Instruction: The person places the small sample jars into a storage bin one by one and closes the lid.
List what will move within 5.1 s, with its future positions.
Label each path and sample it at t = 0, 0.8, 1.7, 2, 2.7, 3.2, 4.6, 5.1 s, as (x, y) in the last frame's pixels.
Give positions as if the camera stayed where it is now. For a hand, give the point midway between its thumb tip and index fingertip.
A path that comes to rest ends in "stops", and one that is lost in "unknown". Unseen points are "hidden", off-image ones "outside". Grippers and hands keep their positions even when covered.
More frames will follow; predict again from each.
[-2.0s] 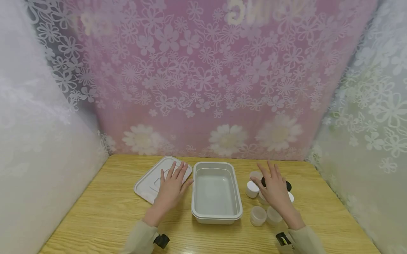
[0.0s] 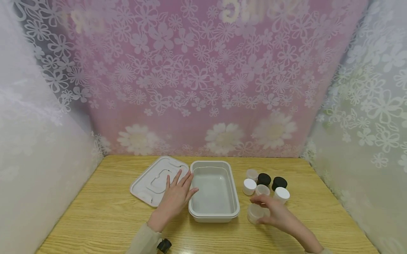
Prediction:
translucent sample jar: (256, 213) (253, 192) (224, 183) (212, 191) (204, 203) (202, 205) stops
right hand: (257, 210) (255, 188) (226, 182) (215, 190) (206, 203) (205, 204) (242, 174) (266, 181)

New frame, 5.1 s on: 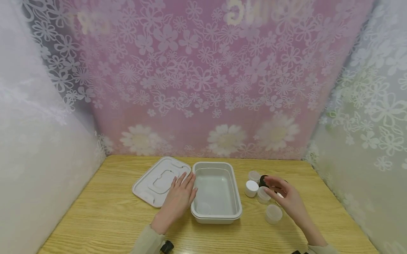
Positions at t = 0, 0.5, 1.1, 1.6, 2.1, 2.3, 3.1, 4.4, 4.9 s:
translucent sample jar: (273, 214) (273, 214) (273, 214) (268, 198) (256, 187) (252, 184) (226, 181) (206, 194) (203, 196)
right hand: (269, 183) (274, 199) (274, 210) (269, 196) (259, 184) (254, 181) (228, 179) (210, 194) (210, 194)

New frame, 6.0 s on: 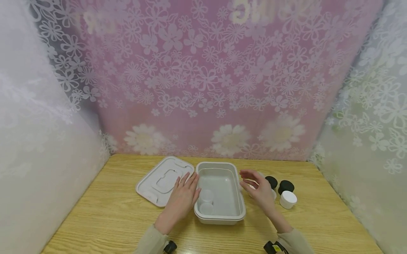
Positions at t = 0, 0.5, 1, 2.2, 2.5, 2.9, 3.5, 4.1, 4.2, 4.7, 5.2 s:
white sample jar: (288, 200) (288, 200) (288, 200) (290, 196) (286, 192) (276, 185) (258, 178) (239, 175) (235, 175) (222, 175) (216, 182)
right hand: (245, 176) (273, 181) (297, 185) (293, 192) (290, 188) (279, 182) (261, 175) (241, 173) (238, 173) (225, 173) (219, 180)

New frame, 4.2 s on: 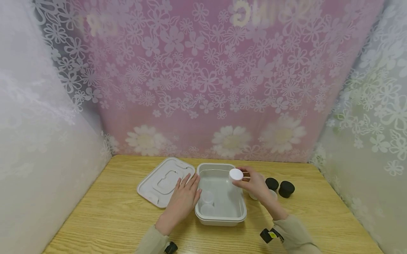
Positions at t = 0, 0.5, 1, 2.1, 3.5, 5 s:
white sample jar: (236, 176) (222, 176) (217, 182) (212, 185) (206, 187) (206, 187)
right hand: (239, 175) (226, 174) (220, 181) (217, 183) (231, 170) (294, 185)

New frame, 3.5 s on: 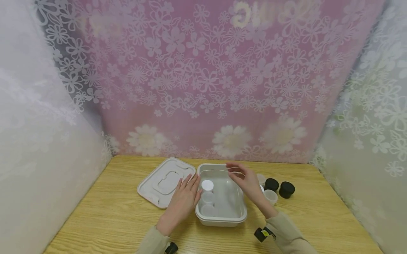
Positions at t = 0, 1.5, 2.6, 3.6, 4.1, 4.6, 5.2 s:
black sample jar: (286, 189) (286, 188) (285, 174) (247, 163) (229, 167) (221, 173) (218, 179)
right hand: (232, 168) (293, 182) (289, 172) (252, 162) (234, 165) (225, 173) (222, 178)

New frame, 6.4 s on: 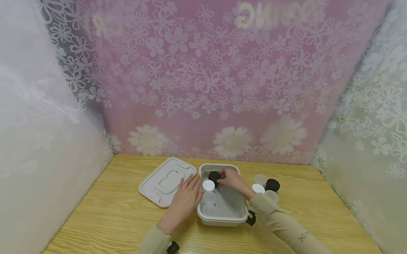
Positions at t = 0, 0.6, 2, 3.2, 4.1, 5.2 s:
translucent sample jar: (272, 197) (272, 197) hidden (271, 198) (254, 181) (227, 208)
right hand: (222, 178) (218, 176) (246, 170) (275, 195) (257, 179) (232, 207)

